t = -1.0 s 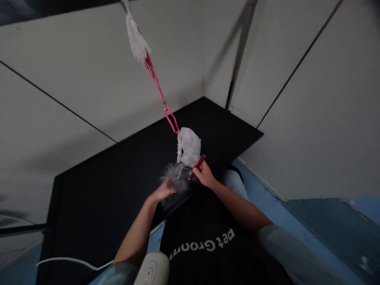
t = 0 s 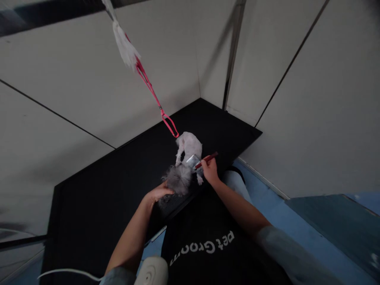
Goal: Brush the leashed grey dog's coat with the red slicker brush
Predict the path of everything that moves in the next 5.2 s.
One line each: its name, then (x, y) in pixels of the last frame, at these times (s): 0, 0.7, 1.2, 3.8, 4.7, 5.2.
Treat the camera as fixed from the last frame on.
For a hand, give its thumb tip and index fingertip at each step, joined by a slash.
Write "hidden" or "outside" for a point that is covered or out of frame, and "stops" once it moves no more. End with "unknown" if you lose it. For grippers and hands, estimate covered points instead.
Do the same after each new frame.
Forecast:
red slicker brush: (201, 162) (199, 164) (204, 161) (191, 151) (199, 154) (186, 167)
left hand: (173, 193)/(177, 183) (175, 193)/(178, 180) (176, 193)/(178, 181) (187, 184)/(177, 171) (180, 181)/(177, 172) (173, 181)/(173, 176)
right hand: (200, 162)/(202, 162) (199, 164)/(203, 164) (201, 163)/(204, 163) (189, 149)/(193, 145) (198, 151)/(202, 151) (195, 157)/(197, 158)

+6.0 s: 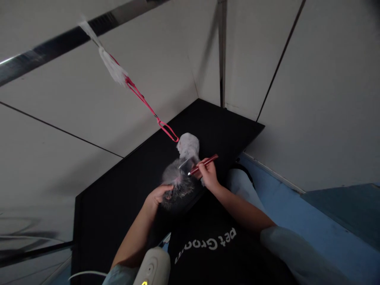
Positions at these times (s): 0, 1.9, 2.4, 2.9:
red slicker brush: (197, 166) (204, 189) (202, 185) (221, 175)
left hand: (176, 188)/(174, 189) (187, 186)/(187, 184) unknown
right hand: (199, 162)/(202, 162) (201, 199)/(202, 197) (208, 180)/(209, 179) (214, 174)/(217, 176)

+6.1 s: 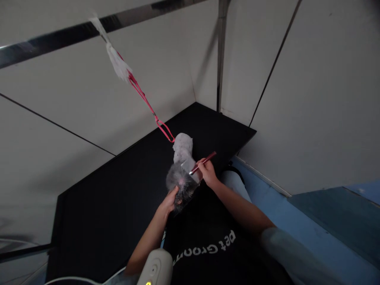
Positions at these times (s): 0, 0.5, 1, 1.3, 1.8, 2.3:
red slicker brush: (197, 166) (206, 166) (213, 171) (212, 171) (203, 165) (196, 175)
right hand: (198, 161)/(199, 163) (206, 165)/(207, 167) (208, 169)/(210, 172) (207, 167)/(208, 170) (201, 167)/(203, 167) (199, 173)/(200, 173)

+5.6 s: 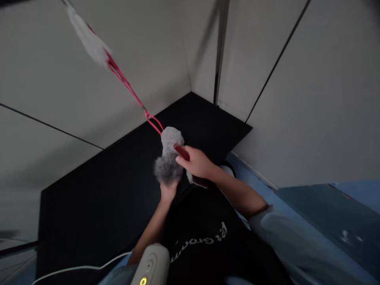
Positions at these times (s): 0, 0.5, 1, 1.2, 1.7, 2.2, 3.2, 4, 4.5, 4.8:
red slicker brush: (189, 164) (179, 180) (181, 193) (178, 204) (191, 155) (193, 153) (189, 160) (184, 162) stops
small grey dog: (170, 156) (170, 158) (176, 159) (177, 162) (176, 163) (175, 163) (175, 164) (175, 166) stops
left hand: (180, 174)/(171, 166) (161, 179)/(157, 171) (176, 181)/(169, 171) (175, 183)/(173, 170) (172, 183)/(174, 167) (172, 182)/(175, 168) (172, 178)/(173, 170) (171, 179)/(173, 172) unknown
right hand: (179, 163)/(184, 162) (174, 183)/(177, 184) (172, 199)/(174, 198) (178, 210)/(179, 211) (184, 160)/(185, 158) (187, 159)/(191, 158) (191, 159)/(194, 158) unknown

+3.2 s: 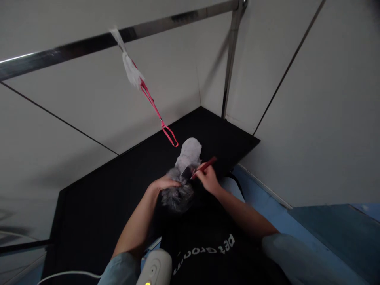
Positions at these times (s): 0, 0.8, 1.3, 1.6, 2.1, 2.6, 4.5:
red slicker brush: (198, 169) (193, 170) (190, 172) (191, 169) (197, 162) (204, 156) (201, 166)

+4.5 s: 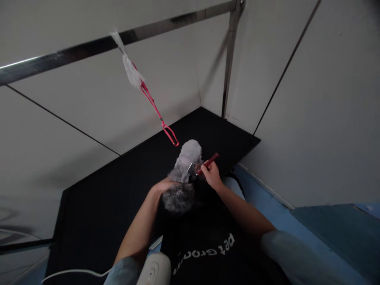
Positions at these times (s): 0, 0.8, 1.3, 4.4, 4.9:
red slicker brush: (201, 165) (193, 173) (196, 163) (197, 155) (188, 165)
right hand: (199, 168)/(202, 168) (198, 167)/(202, 167) (195, 161)/(198, 160) (192, 159)/(195, 159) (190, 159)/(193, 158)

